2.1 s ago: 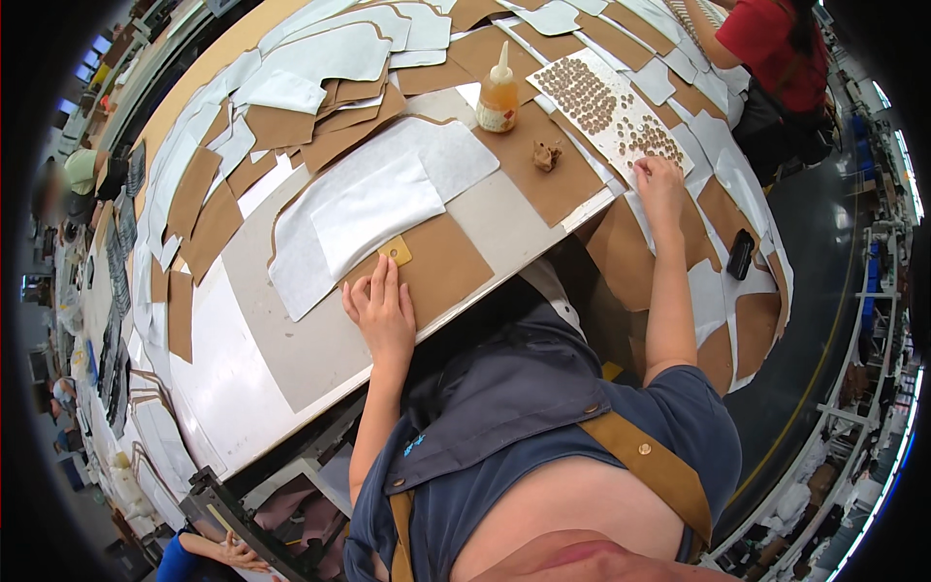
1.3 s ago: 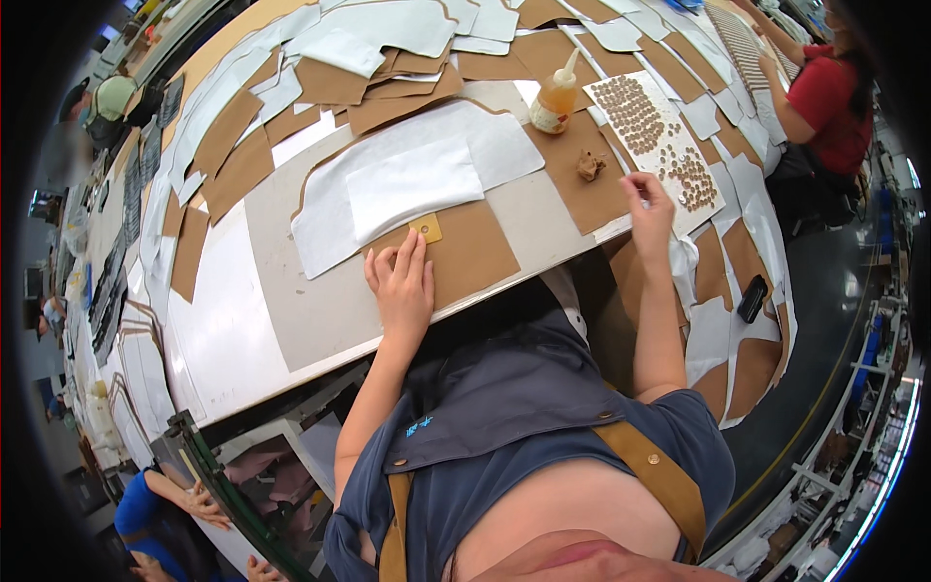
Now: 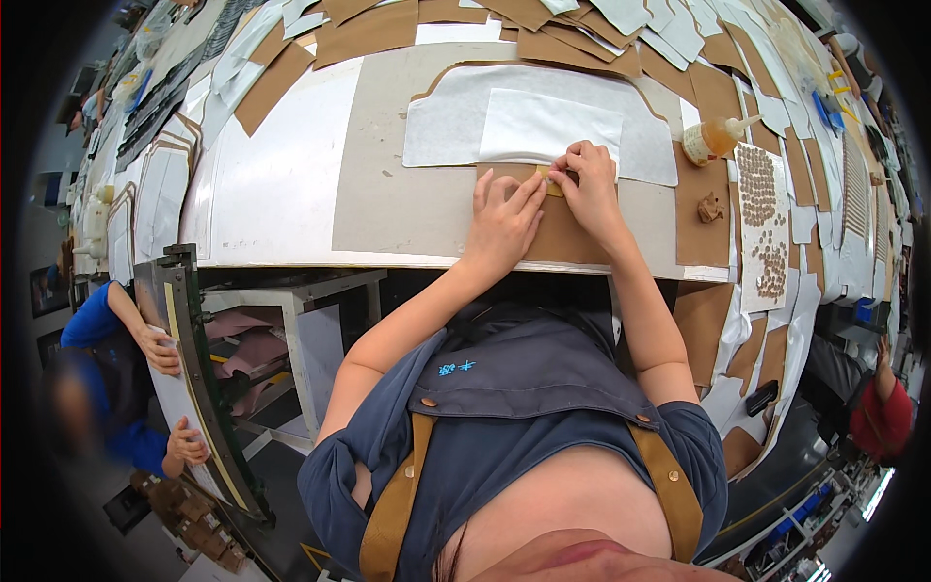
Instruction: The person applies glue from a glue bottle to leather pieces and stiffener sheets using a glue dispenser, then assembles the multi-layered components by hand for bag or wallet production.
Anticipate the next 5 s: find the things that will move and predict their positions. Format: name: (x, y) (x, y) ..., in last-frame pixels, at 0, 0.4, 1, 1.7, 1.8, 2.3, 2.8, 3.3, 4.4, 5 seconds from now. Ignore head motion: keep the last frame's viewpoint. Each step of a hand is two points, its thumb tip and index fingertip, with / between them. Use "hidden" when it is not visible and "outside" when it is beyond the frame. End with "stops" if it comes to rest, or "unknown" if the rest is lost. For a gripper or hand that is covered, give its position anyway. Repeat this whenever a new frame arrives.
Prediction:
amber glue squeeze bottle: (711, 140) (711, 140) (711, 140) (711, 140) (711, 140) (714, 131) (684, 141) (591, 172) (576, 191) (573, 209)
yellow square template with hole: (550, 180) (550, 179) (547, 180) (660, 189) (676, 200) stops
crumpled brown wad: (710, 208) (710, 208) (710, 208) (710, 208) (710, 208) (710, 208) (710, 208) (710, 208) (710, 208) (667, 194)
left hand: (539, 214)/(546, 184) (539, 213)/(545, 184) (537, 213)/(535, 196) (534, 210)/(552, 179) (533, 207)/(552, 177) (535, 208)/(547, 177) (592, 212)/(589, 155) (605, 166)/(575, 133) (603, 201)/(572, 153) (590, 226)/(574, 177)
right hand: (554, 174)/(558, 171) (562, 186)/(558, 180) (566, 198)/(558, 175) (675, 183)/(668, 185) (699, 195)/(696, 187) (713, 141)/(683, 116) (715, 154)/(695, 139) (624, 204)/(621, 164) (652, 197)/(649, 172) (673, 202)/(688, 177)

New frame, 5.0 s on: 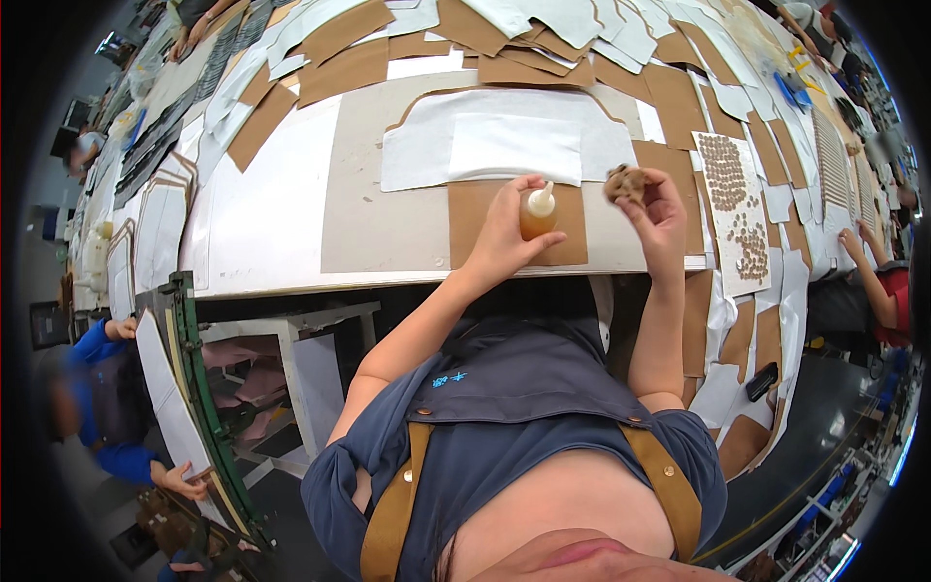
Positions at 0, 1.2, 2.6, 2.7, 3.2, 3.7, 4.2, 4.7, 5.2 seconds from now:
amber glue squeeze bottle: (538, 212) (523, 241) (517, 254) (519, 250) (525, 275) (531, 283) (531, 261) (537, 255) (525, 242)
crumpled brown wad: (626, 186) (473, 192) (467, 192) (469, 189) (466, 189) (470, 166) (416, 142) (486, 180) (471, 181)
left hand: (558, 228)/(538, 184) (493, 216)/(479, 173) (483, 202)/(492, 185) (485, 204)/(492, 185) (486, 195)/(494, 183) (471, 169)/(493, 175) (422, 137)/(446, 137) (503, 187)/(523, 177) (485, 178)/(508, 190)
right hand: (632, 193)/(644, 168) (514, 256)/(517, 219) (501, 264)/(508, 226) (504, 262)/(512, 222) (504, 276)/(488, 254) (522, 253)/(489, 242) (514, 263)/(517, 223) (519, 259)/(525, 218) (511, 250)/(519, 210)

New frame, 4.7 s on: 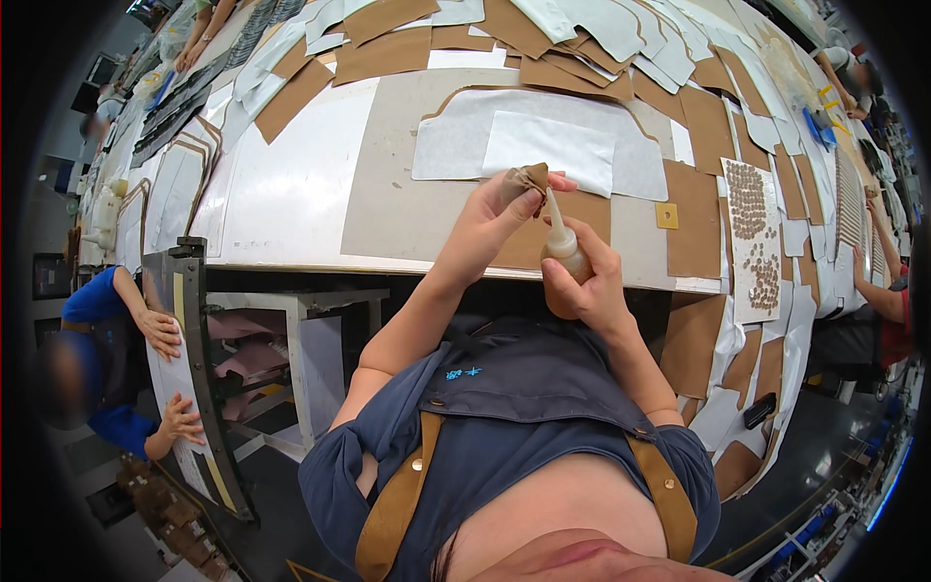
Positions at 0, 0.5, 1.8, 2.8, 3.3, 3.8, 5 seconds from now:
amber glue squeeze bottle: (564, 262) (554, 247) (560, 290) (637, 217) (637, 217) (637, 217) (672, 208)
crumpled brown wad: (527, 182) (512, 181) (529, 177) (557, 243) (721, 234) stops
left hand: (542, 191)/(561, 183) (525, 180)/(546, 195) (550, 179)/(565, 194) (560, 243)/(576, 240) (566, 247)/(588, 256) (491, 202)/(498, 218) (534, 235)/(551, 207)
right hand: (546, 263)/(555, 223) (538, 254)/(551, 215) (564, 268)/(532, 240) (620, 252)/(678, 229) (717, 239)/(735, 225) (669, 250)/(629, 256) (689, 216)/(718, 200)

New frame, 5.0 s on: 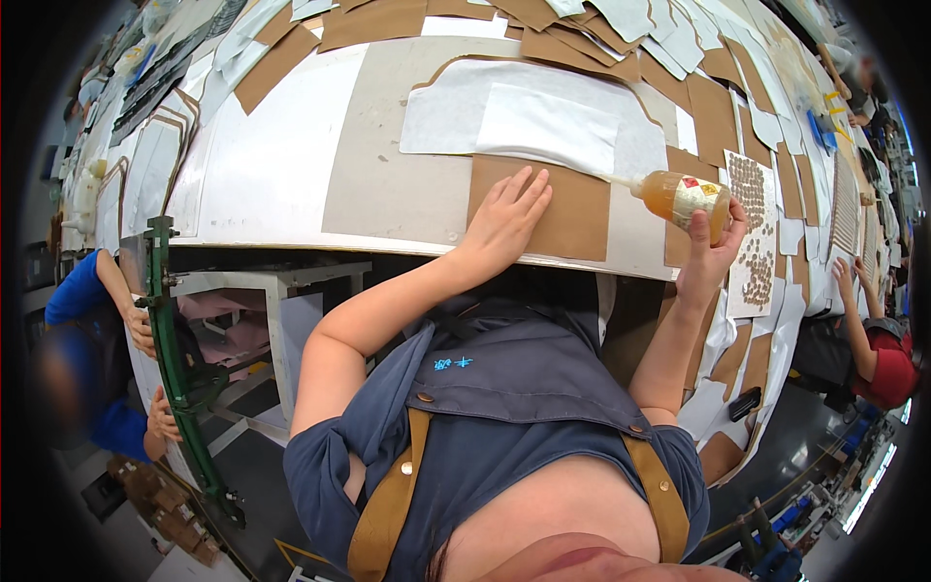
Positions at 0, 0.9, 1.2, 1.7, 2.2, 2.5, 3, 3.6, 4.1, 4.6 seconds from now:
amber glue squeeze bottle: (678, 199) (646, 181) (615, 157) (564, 135) (560, 135) (557, 135) (554, 145) (545, 193) (680, 177) (687, 185)
left hand: (528, 215)/(548, 187) (487, 133)/(478, 123) (489, 125)/(484, 119) (490, 126)/(491, 117) (490, 126)/(491, 118) (491, 124)/(489, 119) (492, 125)/(491, 120) (490, 125)/(490, 118) (497, 138)/(508, 128) (489, 132)/(502, 121)
right hand: (695, 209)/(723, 195) (680, 176)/(678, 163) (649, 152)/(649, 137) (590, 125)/(600, 103) (584, 124)/(595, 103) (581, 126)/(591, 103) (577, 132)/(584, 109) (570, 182)/(576, 152) (721, 182)/(689, 157) (710, 182)/(723, 165)

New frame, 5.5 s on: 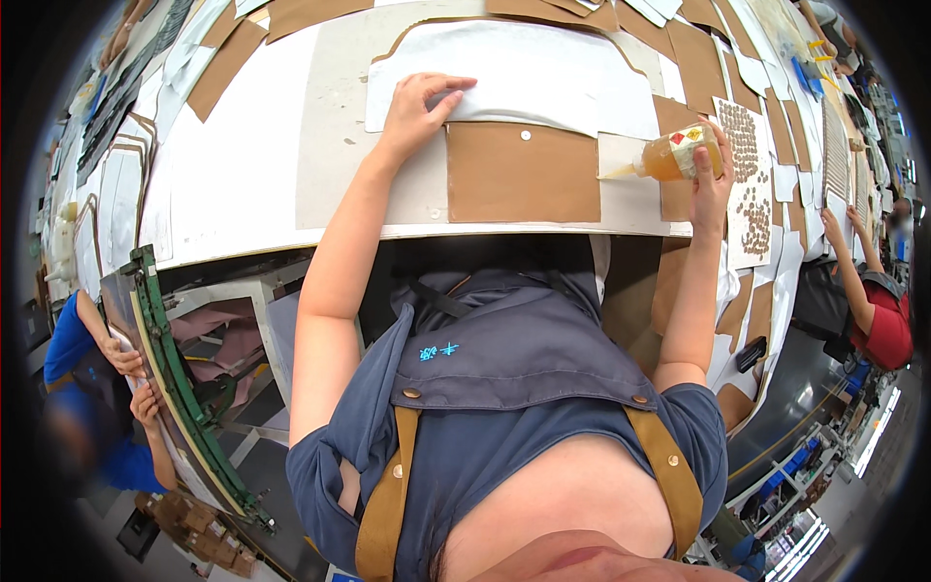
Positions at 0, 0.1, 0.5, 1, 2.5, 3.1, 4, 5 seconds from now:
amber glue squeeze bottle: (679, 154) (678, 161) (679, 199) (670, 271) (547, 268) (718, 196) (710, 196) (710, 196)
left hand: (458, 96)/(472, 83) (458, 95)/(472, 84) (457, 95)/(469, 84) (456, 94)/(470, 80) (460, 93)/(474, 80) (460, 91)/(451, 48) (476, 72)/(484, 66) (458, 57)/(468, 59)
right hand: (700, 144)/(702, 122) (700, 151)/(702, 128) (708, 193)/(705, 164) (683, 278)/(702, 267) (536, 282)/(595, 260) (738, 216)/(715, 181) (615, 103)/(620, 86) (621, 73)/(599, 73)

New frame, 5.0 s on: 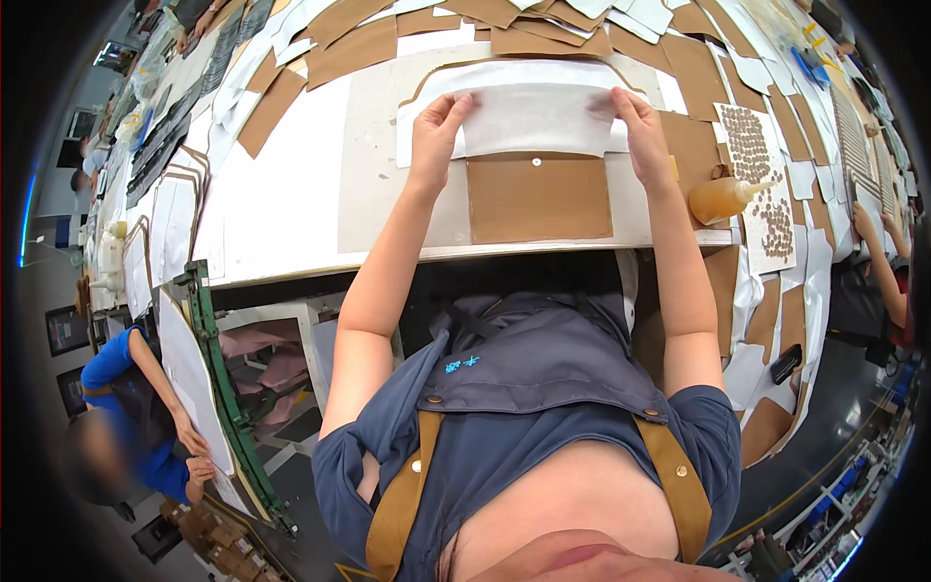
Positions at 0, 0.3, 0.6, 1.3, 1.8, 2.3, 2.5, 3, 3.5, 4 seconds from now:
white rectangular lining sheet: (537, 119) (538, 144) (537, 192) stops
left hand: (468, 97)/(479, 98) (471, 159)/(473, 156) (472, 226)/(480, 218) (469, 242)/(484, 233) (549, 261)/(548, 206) (552, 289)/(560, 235) (579, 263)/(585, 221) (617, 215)/(597, 152) (623, 236)/(599, 166) (616, 285)/(609, 219)
right hand: (614, 92)/(596, 96) (622, 151)/(609, 157) (611, 216)/(605, 214) (608, 227)/(602, 222) (606, 228)/(602, 223) (629, 227)/(629, 224) (643, 212)/(640, 210) (643, 201)/(641, 202) stops

